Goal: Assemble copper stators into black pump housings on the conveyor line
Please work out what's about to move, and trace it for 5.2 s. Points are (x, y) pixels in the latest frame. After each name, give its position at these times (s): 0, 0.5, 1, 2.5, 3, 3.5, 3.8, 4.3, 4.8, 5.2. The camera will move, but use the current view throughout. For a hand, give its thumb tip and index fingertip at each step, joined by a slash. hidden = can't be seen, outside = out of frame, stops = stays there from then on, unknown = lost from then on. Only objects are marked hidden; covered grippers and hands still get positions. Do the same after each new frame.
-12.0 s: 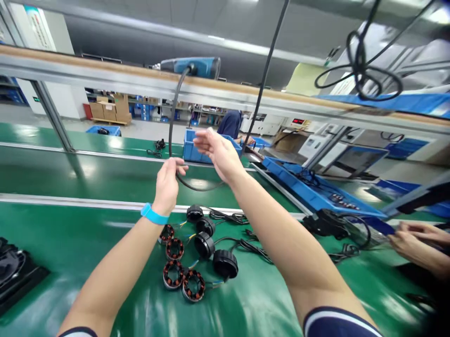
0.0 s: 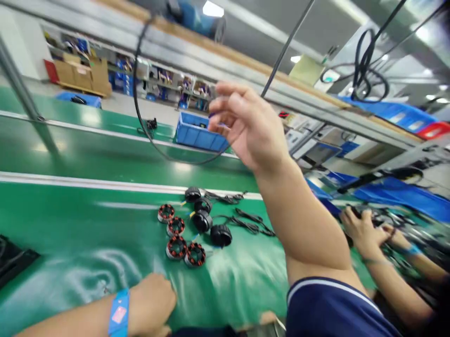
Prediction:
copper-wound stator: (195, 255) (195, 255) (195, 255) (195, 255) (195, 255) (195, 255) (195, 255) (193, 269) (251, 314) (241, 289)
black round cap with cable: (221, 236) (221, 236) (221, 236) (221, 236) (221, 236) (221, 236) (231, 293) (228, 309) outside outside
black pump housing: (11, 262) (11, 262) (11, 262) (11, 262) (6, 257) (0, 252) (38, 243) (91, 227) (174, 293) (200, 278)
left hand: (164, 333)/(162, 312) (193, 263)/(191, 262) (185, 257)/(189, 251) (167, 214)/(169, 209) unknown
right hand: (229, 95)/(214, 103) (214, 234)/(209, 235) (190, 245)/(191, 245) (206, 193)/(205, 196) (240, 226)/(239, 218) (236, 223)/(228, 218) (227, 258)/(227, 273) (200, 286)/(196, 267) outside/(246, 289) (239, 315)/(239, 270)

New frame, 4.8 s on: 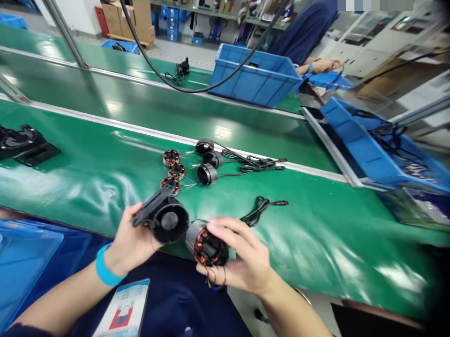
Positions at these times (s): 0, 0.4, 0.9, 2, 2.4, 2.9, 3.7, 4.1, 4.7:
copper-wound stator: (207, 244) (213, 228) (206, 219) (219, 213) (209, 207) (201, 205) (208, 214) (211, 216) hidden
black round cap with cable: (216, 282) (213, 274) (208, 269) (199, 301) (190, 251) (187, 250) (244, 193) (222, 197) (223, 205)
black pump housing: (166, 218) (195, 218) (193, 214) (219, 208) (211, 209) (208, 214) (212, 221) stops
left hand: (143, 202)/(163, 202) (186, 209)/(199, 215) (182, 207)/(196, 210) (208, 273)/(214, 282) (203, 224)/(200, 196) (211, 218)/(205, 199) (213, 228)/(205, 218) (206, 224)/(204, 216) (197, 226)/(201, 218)
right hand: (199, 263)/(208, 223) (202, 244)/(216, 212) (195, 234)/(211, 204) (201, 223)/(252, 190) (194, 219)/(234, 185) (188, 295)/(173, 273) (229, 203)/(244, 175) (220, 213)/(214, 180) (215, 221)/(225, 186)

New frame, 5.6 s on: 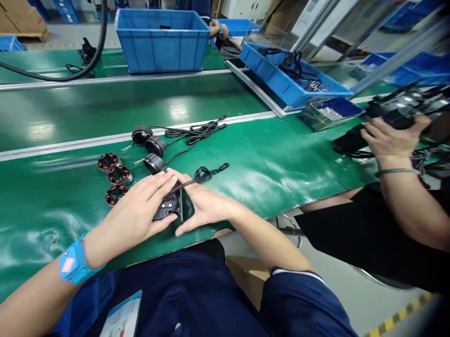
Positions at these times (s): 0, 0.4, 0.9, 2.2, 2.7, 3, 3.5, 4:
black round cap with cable: (166, 205) (167, 202) (167, 199) (301, 119) (303, 117) (306, 118) (294, 118) (294, 118)
black pump housing: (174, 212) (177, 207) (176, 207) (286, 131) (287, 130) (290, 130) (276, 130) (276, 130)
black round cap with cable: (154, 164) (154, 164) (154, 164) (154, 164) (154, 164) (154, 164) (154, 164) (165, 190)
left hand: (176, 215)/(179, 177) (175, 209)/(168, 186) (163, 212)/(154, 195) (189, 212)/(192, 191) (189, 213)/(192, 193) (189, 215)/(192, 195) (166, 211)/(165, 201) (124, 201)/(129, 203)
right hand: (177, 238)/(162, 174) (202, 201)/(206, 187) (192, 194)/(188, 183) (310, 128)/(306, 133) (308, 127)/(312, 133) (314, 126)/(310, 134) (204, 165)/(206, 151) (178, 194)/(181, 197)

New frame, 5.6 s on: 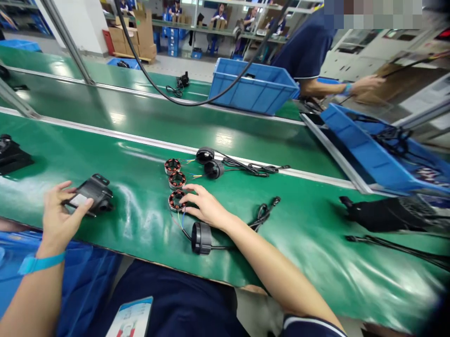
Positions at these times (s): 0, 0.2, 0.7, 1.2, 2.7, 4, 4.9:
copper-wound stator: (177, 200) (187, 212) (247, 237) (217, 207) (225, 205) (227, 219) (211, 207)
black round cap with cable: (201, 238) (202, 252) (219, 272) (213, 256) (207, 244) (213, 247) (200, 235)
black pump housing: (91, 196) (101, 204) (211, 211) (213, 208) (217, 209) (257, 185) (230, 190)
left hand: (90, 199)/(76, 198) (109, 211)/(96, 215) (214, 223)/(211, 217) (218, 228)/(208, 184) (215, 226)/(211, 171) (226, 233)/(227, 188) (222, 225)/(207, 174)
right hand: (184, 209)/(180, 204) (189, 225)/(190, 222) (241, 255)/(249, 252) (212, 221)/(216, 200) (225, 221)/(225, 191) (212, 229)/(230, 204) (263, 251)/(268, 211)

